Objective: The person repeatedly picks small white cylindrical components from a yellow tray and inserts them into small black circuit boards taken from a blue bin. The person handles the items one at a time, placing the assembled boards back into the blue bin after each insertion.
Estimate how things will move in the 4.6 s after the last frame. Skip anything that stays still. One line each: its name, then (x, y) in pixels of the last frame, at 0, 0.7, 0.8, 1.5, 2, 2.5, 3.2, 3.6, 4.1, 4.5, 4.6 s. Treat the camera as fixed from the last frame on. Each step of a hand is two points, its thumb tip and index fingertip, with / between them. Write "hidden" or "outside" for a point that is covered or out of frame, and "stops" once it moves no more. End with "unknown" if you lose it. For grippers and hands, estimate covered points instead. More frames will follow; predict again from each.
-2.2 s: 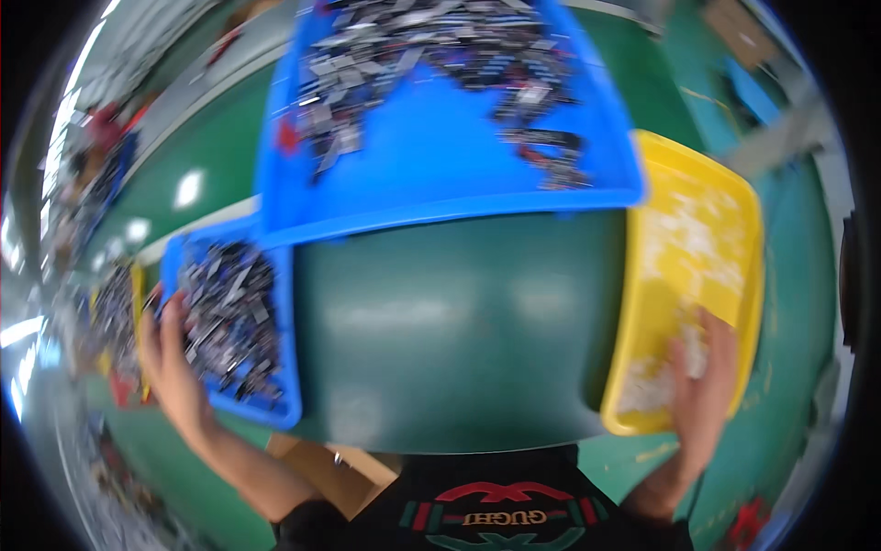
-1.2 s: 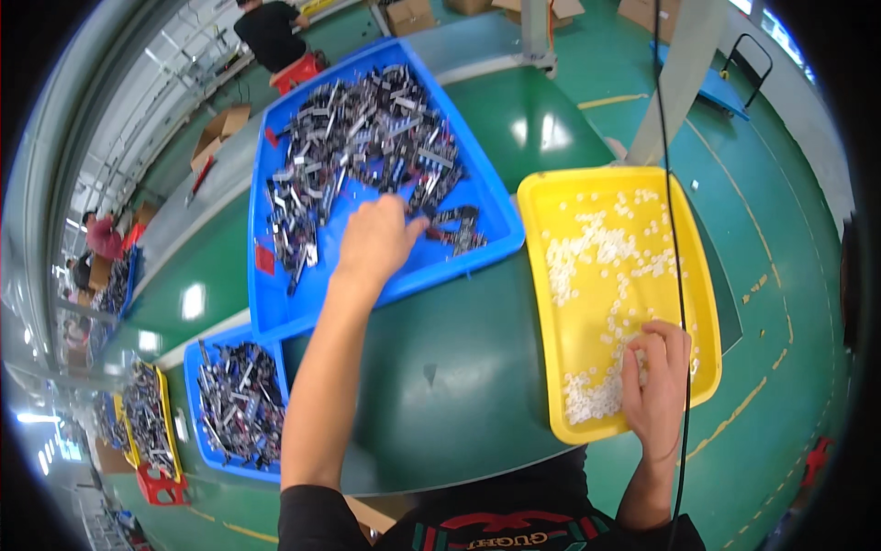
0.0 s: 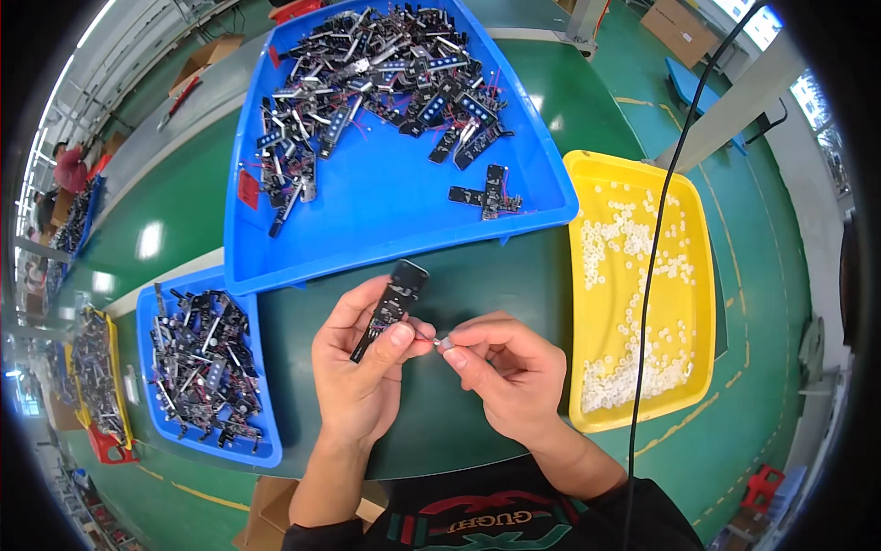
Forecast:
black circuit board with wires: (391, 307) (403, 326) (403, 327) (419, 348) (424, 355) (214, 377) (152, 327) hidden hidden hidden hidden
small white cylindrical cap: (445, 344) (459, 357) (461, 358) (454, 395) (453, 409) (282, 391) hidden hidden hidden hidden hidden
left hand: (399, 326)/(392, 292) (428, 355)/(412, 316) (432, 362)/(412, 315) (454, 402)/(429, 337) (451, 419)/(445, 360) (256, 385)/(236, 366) (159, 332)/(158, 337) (150, 340)/(154, 332) (332, 178)/(318, 160) (287, 183)/(283, 152) (289, 200)/(278, 161)
right hand: (450, 358)/(452, 338) (469, 361)/(463, 342) (470, 363)/(462, 342) (464, 383)/(449, 381) (458, 398)/(449, 389) (580, 384)/(580, 367) (606, 318)/(619, 295) (630, 313)/(630, 289) (621, 331)/(613, 312) stops

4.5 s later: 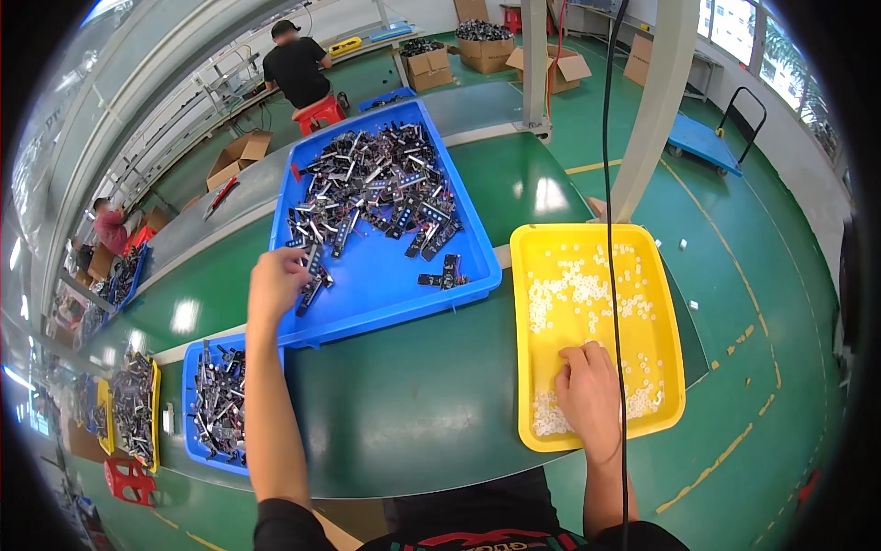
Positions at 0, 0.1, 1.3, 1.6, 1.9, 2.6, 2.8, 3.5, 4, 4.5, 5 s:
black circuit board with wires: (311, 260) (309, 264) (370, 376) (378, 377) (380, 379) (367, 376) (223, 385) hidden hidden hidden hidden
left hand: (303, 278)/(300, 256) (303, 290)/(295, 263) (389, 377)/(385, 366) (397, 382)/(400, 369) (405, 385)/(407, 373) (370, 388)/(368, 375) (241, 391)/(234, 390) (264, 281)/(266, 270) (413, 190)/(414, 183) (402, 249)/(401, 224) (395, 268)/(408, 244)
right hand: (571, 368)/(571, 355) (567, 369)/(567, 357) (413, 383)/(412, 370) (413, 381)/(414, 362) (417, 383)/(417, 366) (429, 392)/(432, 367) (509, 401)/(507, 394) (563, 375)/(564, 351) (557, 375)/(560, 351) (560, 375)/(575, 337) (546, 383)/(554, 351)

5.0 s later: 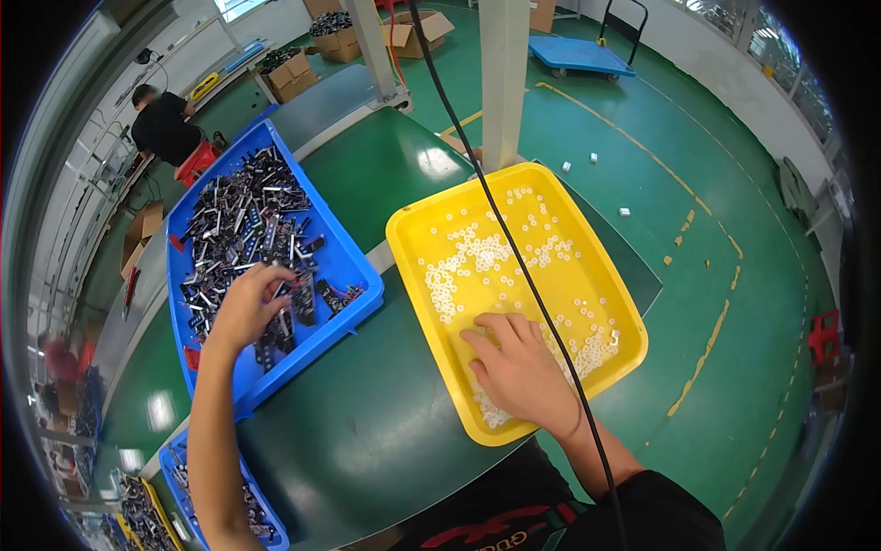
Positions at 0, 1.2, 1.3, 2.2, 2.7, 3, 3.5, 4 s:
black circuit board with wires: hidden (306, 424) (303, 425) (265, 441) (264, 449) (263, 449) (269, 462) (279, 465)
small white cylindrical cap: hidden hidden hidden (298, 412) (293, 422) (288, 431) (290, 433) (277, 440)
left hand: (286, 307)/(288, 278) (282, 422)/(288, 386) (280, 422)/(287, 387) (267, 442)/(251, 406) (279, 436)/(250, 425) (278, 438)/(250, 429) (290, 444)/(253, 444) (288, 453)/(254, 448)
right hand: (480, 368)/(474, 333) (511, 318)/(504, 310) (510, 315)/(502, 305) (305, 413)/(298, 395) (300, 426)/(288, 411) (299, 435)/(286, 427) (298, 431)/(288, 420) (324, 424)/(311, 408)

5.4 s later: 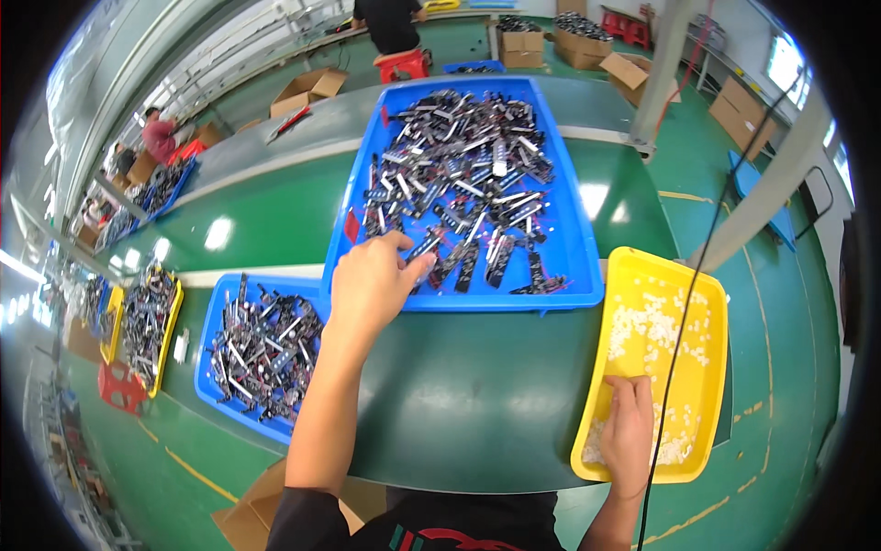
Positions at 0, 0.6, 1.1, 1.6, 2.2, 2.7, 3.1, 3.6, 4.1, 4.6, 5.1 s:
black circuit board with wires: hidden (411, 266) (417, 342) (433, 341) (417, 343) (420, 359) (423, 365) (429, 361) (438, 360) (446, 364) (438, 342)
small white cylindrical cap: hidden hidden (533, 333) (473, 347) (469, 358) (470, 363) (471, 362) (470, 369) (472, 363) (474, 358) (476, 353)
left hand: (425, 265)/(401, 254) (411, 255)/(408, 218) (421, 328)/(432, 303) (437, 339)/(445, 301) (448, 351)/(423, 319) (457, 360)/(428, 346) (458, 365)/(432, 349) (429, 369)/(432, 330) (462, 376)/(450, 342) (465, 370)/(455, 347) (462, 347)/(457, 319)
right hand: (620, 404)/(615, 381) (634, 400)/(629, 378) (544, 337)/(528, 322) (484, 351)/(472, 337) (474, 368)/(473, 352) (477, 367)/(479, 352) (467, 369)/(471, 345) (470, 371)/(481, 361) (477, 368)/(491, 360) (478, 363)/(494, 360) (476, 353)/(483, 348)

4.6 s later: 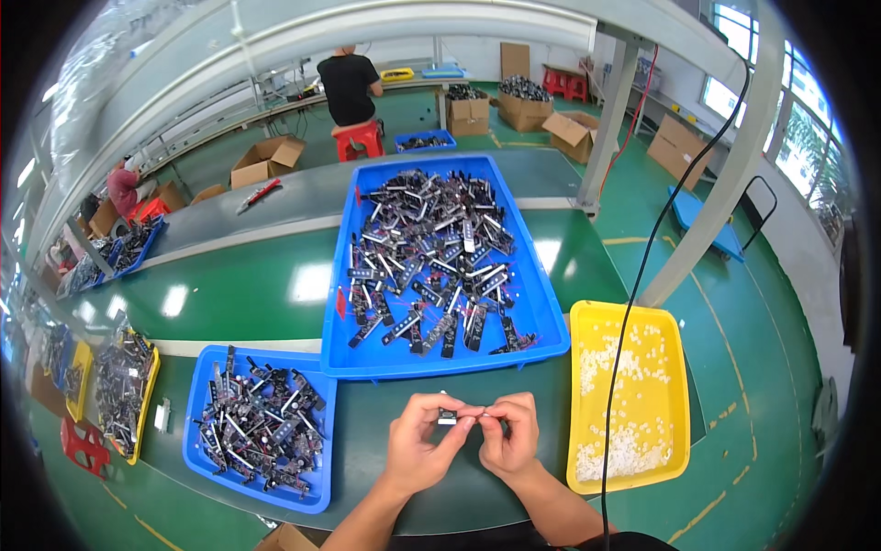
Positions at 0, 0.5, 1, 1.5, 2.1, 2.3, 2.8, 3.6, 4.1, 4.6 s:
black circuit board with wires: (449, 417) (437, 401) (436, 433) (263, 450) hidden hidden hidden hidden hidden hidden
black circuit board with wires: (402, 326) (402, 326) (402, 326) (402, 326) (402, 326) (402, 326) (396, 312) (385, 289) (439, 381) (401, 378)
left hand: (468, 420)/(458, 401) (460, 401)/(454, 379) (459, 435)/(455, 407) (272, 454)/(254, 440) (173, 394)/(176, 381) (221, 391)/(224, 372) (423, 324)/(402, 294) (396, 297)/(386, 272) (449, 381)/(465, 347) (419, 381)/(422, 358)
right hand: (477, 413)/(491, 408) (472, 406)/(477, 401) (466, 426)/(474, 427) (489, 474)/(487, 455) (611, 429)/(618, 406) (612, 423)/(615, 406) (618, 425)/(617, 418) (608, 419)/(614, 413) (495, 425)/(498, 408) (456, 404)/(459, 390)

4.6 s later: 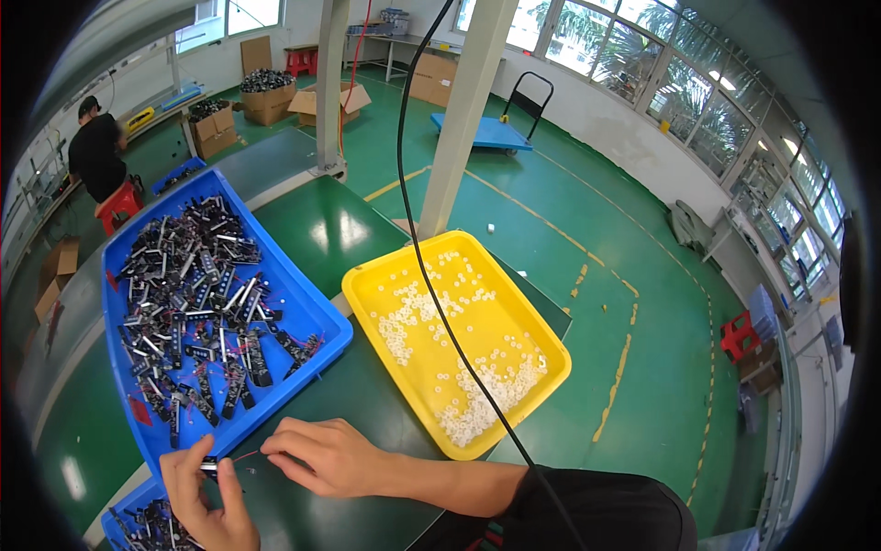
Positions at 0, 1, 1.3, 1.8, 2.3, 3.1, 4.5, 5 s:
black circuit board with wires: (209, 468) (255, 485) (269, 476) (272, 468) (272, 477) (281, 476) hidden hidden
left hand: (224, 463)/(207, 440) (243, 473)/(222, 446) (262, 474)/(246, 442) (277, 466)/(247, 444) (284, 473)/(252, 454) (302, 472)/(275, 455) outside unknown
right hand: (279, 459)/(268, 445) (300, 463)/(284, 449) (324, 443)/(313, 433) (321, 470)/(312, 462) (317, 470)/(309, 459) (318, 463)/(311, 454) (409, 448)/(398, 432) (438, 384)/(429, 367)

